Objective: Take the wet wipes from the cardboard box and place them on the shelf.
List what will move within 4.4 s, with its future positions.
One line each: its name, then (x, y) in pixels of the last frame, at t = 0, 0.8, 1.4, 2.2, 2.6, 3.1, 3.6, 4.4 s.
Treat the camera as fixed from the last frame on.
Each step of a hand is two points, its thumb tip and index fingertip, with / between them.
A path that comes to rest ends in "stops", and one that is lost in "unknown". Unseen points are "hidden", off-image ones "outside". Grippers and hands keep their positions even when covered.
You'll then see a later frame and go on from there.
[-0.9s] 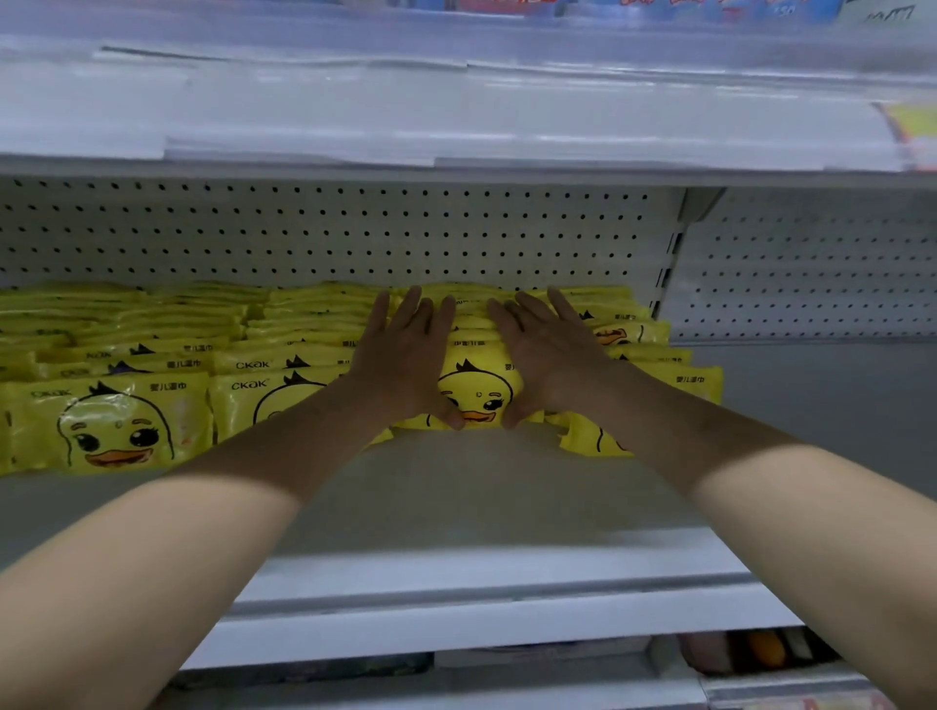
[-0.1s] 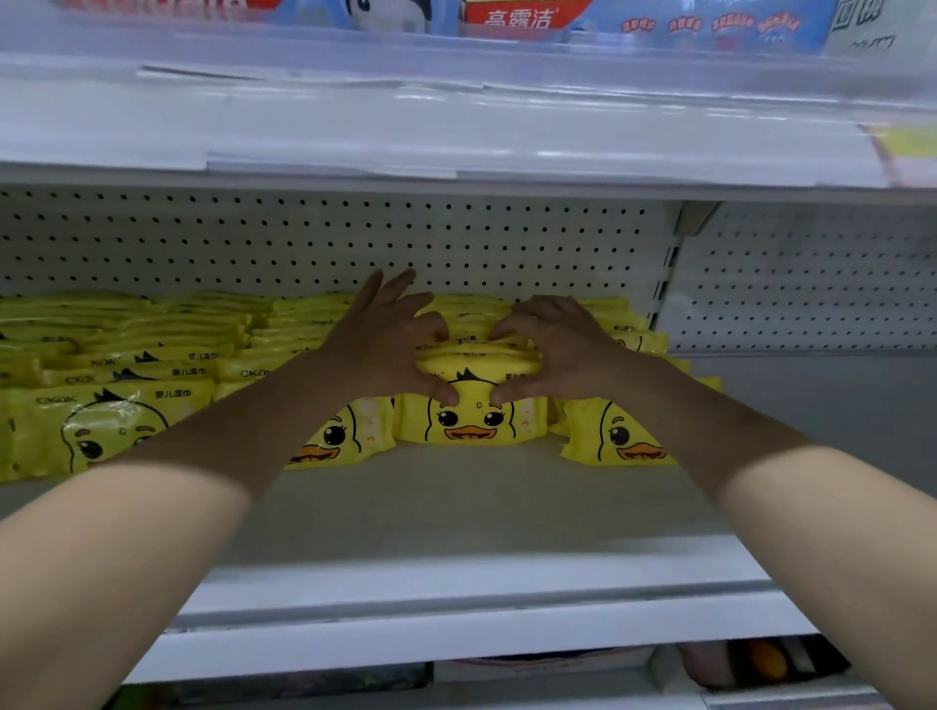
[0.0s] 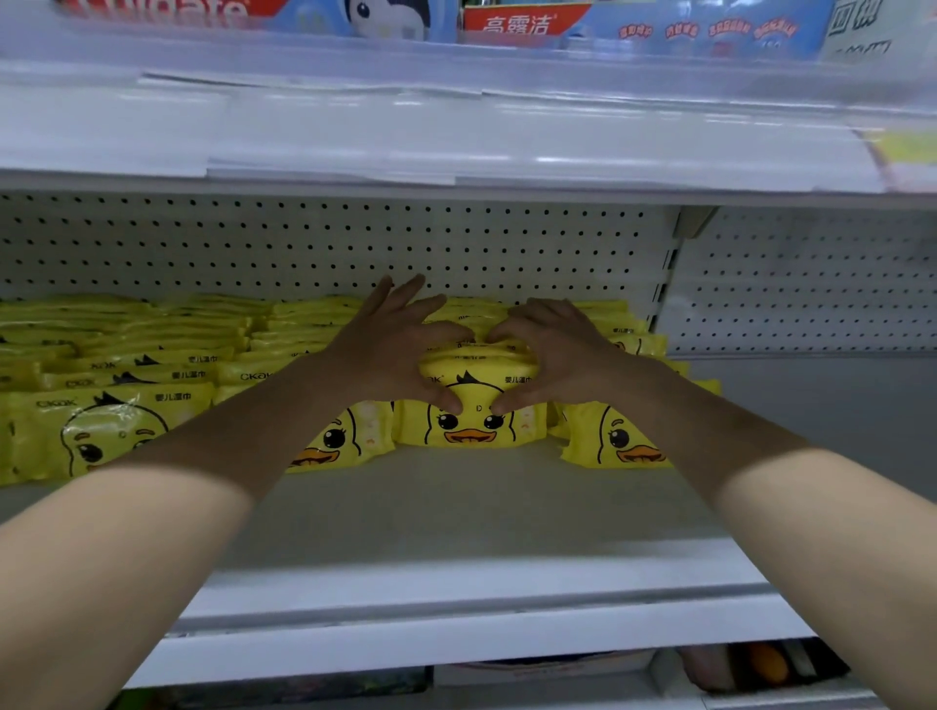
yellow duck wet wipes pack: (471, 408) (490, 408) stops
yellow duck wet wipes pack: (638, 427) (642, 424) (627, 414) (608, 397) (613, 397) (611, 399) (606, 396) (631, 404)
left hand: (460, 411)/(467, 333) (590, 430)/(568, 325) (617, 455)/(586, 319) (598, 433)/(566, 324) (612, 427)/(575, 313) (595, 422)/(572, 308) (583, 422)/(568, 306) (608, 421)/(569, 287)
right hand: (493, 411)/(487, 338) (623, 397)/(614, 316) (651, 456)/(644, 327) (627, 426)/(628, 317) (628, 415)/(628, 320) (630, 408)/(632, 309) (620, 413)/(605, 307) (681, 384)/(689, 301)

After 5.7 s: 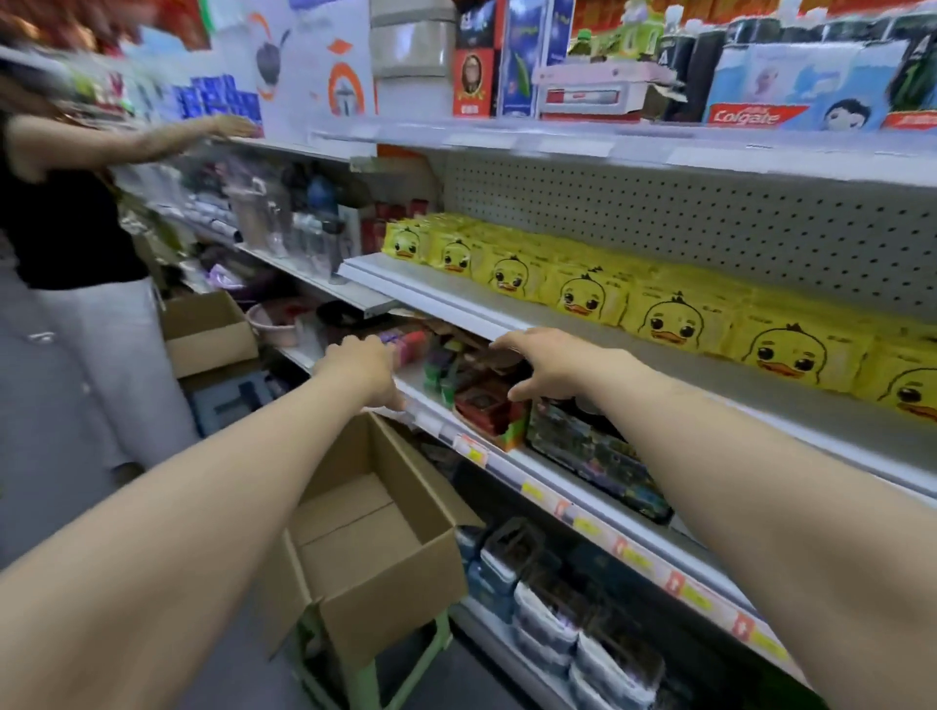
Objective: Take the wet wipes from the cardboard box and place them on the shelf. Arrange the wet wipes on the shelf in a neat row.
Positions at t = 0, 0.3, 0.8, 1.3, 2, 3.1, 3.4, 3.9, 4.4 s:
open cardboard box: (366, 534) (366, 534) (349, 507) (357, 530) (399, 634) outside outside outside hidden
left hand: (411, 404)/(369, 358) (354, 406)/(320, 381) (307, 466)/(279, 468) (302, 509)/(264, 505) (324, 585)/(317, 594) outside outside outside unknown
right hand: (506, 397)/(494, 342) (424, 396)/(414, 358) (394, 443)/(402, 424) (405, 483)/(419, 478) (471, 576)/(472, 570) unknown

